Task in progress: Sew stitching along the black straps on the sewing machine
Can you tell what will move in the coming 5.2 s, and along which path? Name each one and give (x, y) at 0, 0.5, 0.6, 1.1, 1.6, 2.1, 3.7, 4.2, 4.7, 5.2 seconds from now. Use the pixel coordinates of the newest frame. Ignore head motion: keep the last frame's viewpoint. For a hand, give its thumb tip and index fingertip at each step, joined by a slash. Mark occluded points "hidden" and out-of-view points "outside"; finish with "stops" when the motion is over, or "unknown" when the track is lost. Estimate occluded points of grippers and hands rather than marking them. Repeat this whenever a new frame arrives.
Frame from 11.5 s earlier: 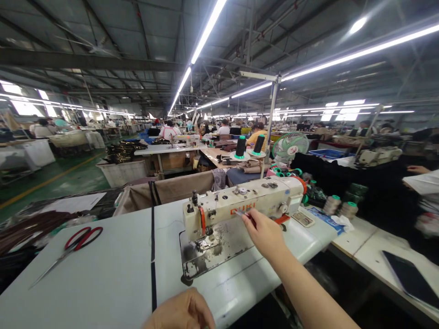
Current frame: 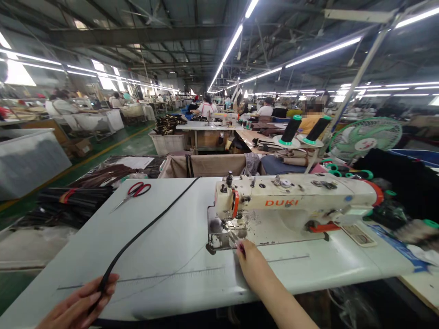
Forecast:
metal thread snips: (237, 241) (224, 233) (222, 232) (196, 283) (193, 273) (190, 265) hidden (234, 316) (250, 310) (243, 301)
long black strap: (134, 239) (141, 245) (143, 246) (151, 253) (178, 255) (184, 252) (183, 256) (219, 248) (227, 250) (226, 247)
right hand: (239, 248)/(237, 250) (226, 237)/(227, 242) (224, 236)/(225, 238) (203, 277)/(208, 287) (196, 278)/(197, 285) (195, 267)/(196, 276) (209, 277)/(205, 286) (229, 287)/(216, 276) (245, 281)/(230, 269) (235, 274)/(225, 265)

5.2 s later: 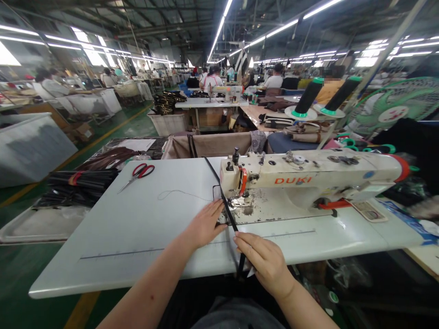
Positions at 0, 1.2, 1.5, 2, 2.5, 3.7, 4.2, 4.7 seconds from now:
metal thread snips: (251, 271) hidden hidden hidden (242, 270) hidden hidden hidden
long black strap: (233, 224) (233, 234) (233, 232) (234, 232) (235, 225) stops
left hand: (225, 222)/(224, 203) (222, 216)/(227, 203) (223, 215)/(227, 203) (221, 214)/(227, 203) (218, 211)/(220, 197) (214, 209)/(219, 198) stops
right hand: (244, 248)/(233, 240) (236, 226)/(229, 218) (237, 225)/(229, 217) (235, 230)/(230, 222) (238, 256)/(233, 248) (235, 234)/(230, 224) (236, 229)/(230, 219) (234, 229)/(230, 217)

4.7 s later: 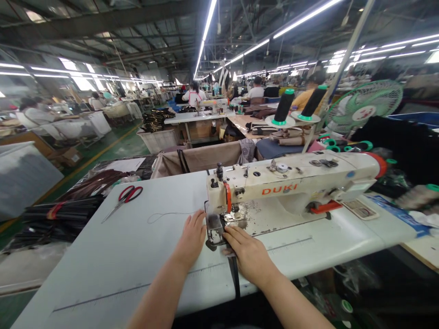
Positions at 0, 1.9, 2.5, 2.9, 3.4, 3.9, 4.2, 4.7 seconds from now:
metal thread snips: hidden hidden hidden (233, 247) (203, 266) (201, 265) (204, 260) (202, 275)
long black strap: (228, 245) (226, 229) (189, 241) (191, 277) (193, 288) (194, 285) (193, 288) (195, 292)
left hand: (204, 225)/(208, 215) (202, 181)/(200, 183) (176, 223)/(182, 220) (182, 257)/(186, 242) (192, 275)/(191, 265) (196, 279)/(194, 274) (195, 278)/(192, 269) (195, 280)/(201, 274)
right hand: (228, 248)/(223, 234) (232, 251)/(224, 238) (234, 248)/(223, 233) (238, 249)/(229, 238) (204, 270)/(208, 276) (202, 270)/(209, 275) (203, 263)/(209, 270) (205, 268)/(213, 280)

